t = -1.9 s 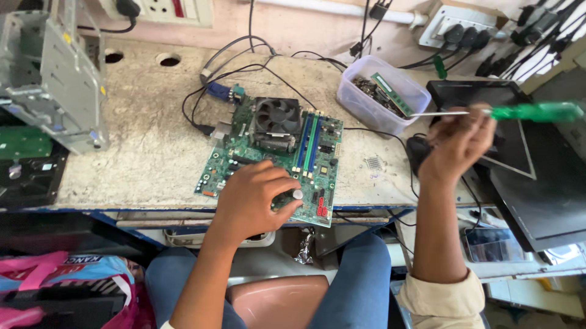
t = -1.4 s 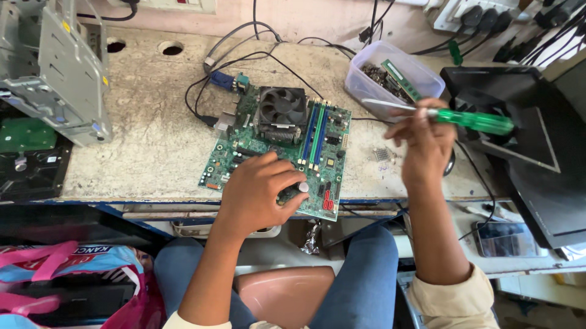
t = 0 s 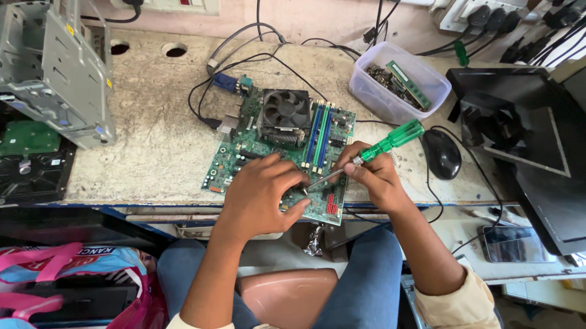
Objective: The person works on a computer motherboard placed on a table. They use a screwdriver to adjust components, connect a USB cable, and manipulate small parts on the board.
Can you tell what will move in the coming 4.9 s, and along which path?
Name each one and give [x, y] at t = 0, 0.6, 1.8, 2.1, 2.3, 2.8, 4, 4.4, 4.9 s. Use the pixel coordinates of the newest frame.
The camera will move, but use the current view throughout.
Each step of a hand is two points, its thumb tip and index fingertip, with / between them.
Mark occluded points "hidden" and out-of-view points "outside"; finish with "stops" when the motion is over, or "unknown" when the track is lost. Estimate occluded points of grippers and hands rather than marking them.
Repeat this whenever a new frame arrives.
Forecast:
green-handled screwdriver: [364, 156] [410, 132] [403, 134] [402, 135] [400, 134] [401, 133] [411, 126] stops
silver coin cell battery: [304, 190] hidden [277, 154] [277, 153] [275, 153] [276, 154] [278, 154] hidden hidden
left hand: [306, 203]/[302, 184] [280, 162]/[280, 155] [273, 155]/[270, 150] [273, 152]/[267, 152] [271, 150]/[266, 152] [270, 155]/[269, 153] [271, 157]/[271, 152] [279, 173]/[276, 156] [280, 178]/[276, 155]
right hand: [348, 167]/[342, 168] [385, 138]/[380, 134] [383, 131]/[382, 132] [381, 132]/[380, 133] [380, 132]/[380, 132] [380, 132]/[379, 133] [389, 125]/[386, 125] stops

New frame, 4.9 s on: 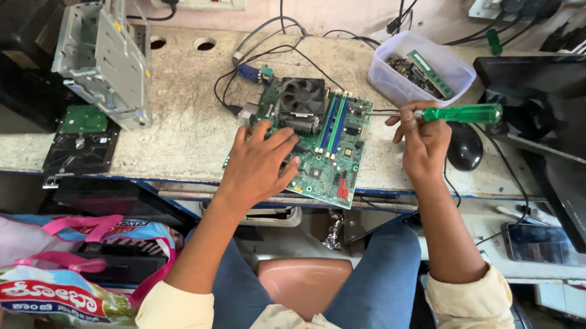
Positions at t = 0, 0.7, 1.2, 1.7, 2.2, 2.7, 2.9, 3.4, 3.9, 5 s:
green-handled screwdriver: [430, 114] [402, 119] stops
left hand: [295, 162]/[293, 141] [219, 120]/[237, 120] [228, 127]/[245, 126] [267, 186]/[281, 153] [255, 179]/[277, 148] [252, 179]/[276, 152] [256, 174]/[275, 147] [255, 173]/[273, 145] [248, 173]/[271, 146] [250, 132]/[260, 127]
right hand: [406, 112]/[404, 113] [401, 131]/[414, 127] [414, 132]/[416, 123] [326, 196]/[325, 189] [329, 194]/[327, 187] [328, 194]/[327, 187] [325, 193]/[324, 187] [330, 189]/[330, 183] [319, 184]/[316, 178] [286, 184]/[278, 178]

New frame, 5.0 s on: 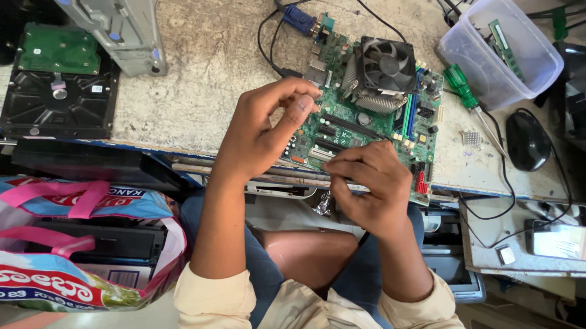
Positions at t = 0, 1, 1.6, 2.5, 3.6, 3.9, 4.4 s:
left hand: [308, 104]/[315, 96] [312, 108]/[313, 101] [312, 108]/[313, 101] [310, 107]/[310, 100] [309, 106]/[309, 100] [309, 106]/[309, 99] [263, 73]/[271, 47]
right hand: [335, 174]/[330, 167] [324, 169]/[342, 167] [322, 168]/[330, 168] [310, 165]/[316, 158] [307, 168]/[307, 160] [309, 172]/[306, 160] [310, 176]/[302, 160]

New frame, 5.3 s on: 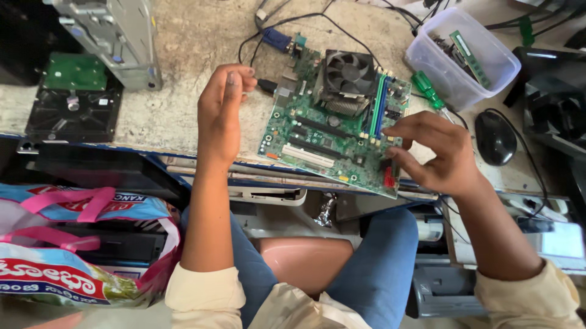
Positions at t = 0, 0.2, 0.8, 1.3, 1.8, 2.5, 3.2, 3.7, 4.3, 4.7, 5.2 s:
green motherboard with CPU fan: [335, 121] [335, 121] [334, 127] [332, 129] [328, 132] [318, 128] [317, 137] [302, 127] [295, 121] [296, 121] [292, 117]
black USB cable: [266, 86] [266, 86] [266, 86] [266, 86] [266, 86] [266, 86] [266, 86] [370, 141] [361, 134] [357, 136] [359, 132]
left hand: [235, 77]/[251, 75] [237, 78]/[250, 80] [380, 199]/[362, 162] [375, 213]/[361, 174] [264, 206]/[287, 167] [375, 113]/[328, 58] [312, 153]/[326, 98] [329, 156]/[328, 90] [321, 155]/[321, 92] [322, 156]/[320, 94] [318, 150]/[315, 91]
right hand: [392, 149]/[389, 131] [402, 128]/[402, 120] [416, 116]/[418, 106] [425, 114]/[426, 101] [419, 117]/[416, 113] [401, 139]/[402, 132] [411, 123]/[414, 117] [396, 150]/[396, 144] [362, 147]/[368, 132] [361, 148]/[368, 140] [376, 143]/[378, 124]

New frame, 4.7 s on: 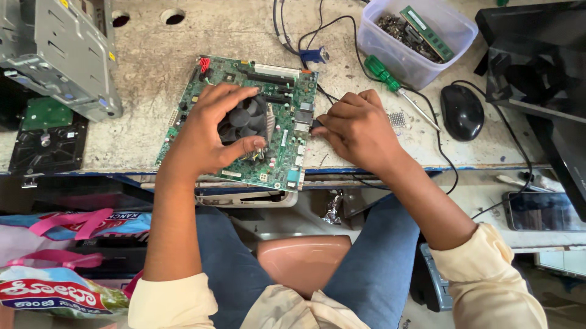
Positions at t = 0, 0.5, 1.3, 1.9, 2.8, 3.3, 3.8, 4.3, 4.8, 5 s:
green motherboard with CPU fan: [242, 122] [239, 119] [238, 119] [255, 121] [256, 117] [250, 113] [247, 113] [246, 119] stops
black USB cable: [317, 124] [316, 120] [352, 109] stops
black USB cable: hidden hidden hidden [386, 123] [397, 131] [398, 115] stops
left hand: [267, 150]/[256, 92] [265, 145]/[253, 90] [264, 146]/[251, 89] [242, 161]/[264, 105] [281, 196]/[256, 165] [230, 183]/[215, 164] [221, 180]/[201, 161] [217, 183]/[207, 169] stops
right hand: [319, 135]/[324, 126] [331, 128]/[330, 109] [358, 102]/[361, 76] [419, 82]/[416, 81] [390, 123]/[396, 113] [406, 139]/[400, 129] [403, 103]/[406, 98] [326, 161]/[321, 155] [318, 156]/[314, 146] [320, 159]/[315, 149]

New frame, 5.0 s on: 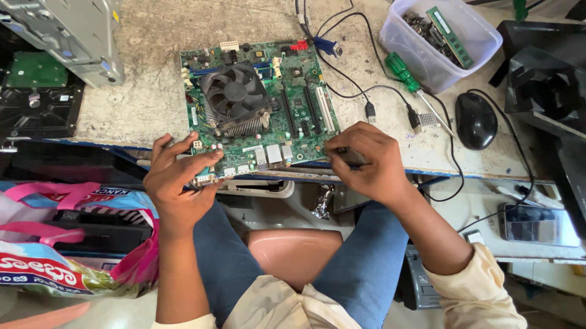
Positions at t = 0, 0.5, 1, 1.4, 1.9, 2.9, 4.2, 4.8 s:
right hand: [334, 156]/[331, 146] [337, 160]/[332, 151] [335, 157]/[333, 146] [386, 124]/[384, 116] [445, 139]/[450, 125] [309, 160]/[305, 153] [330, 150]/[312, 145] [468, 118]/[461, 108]

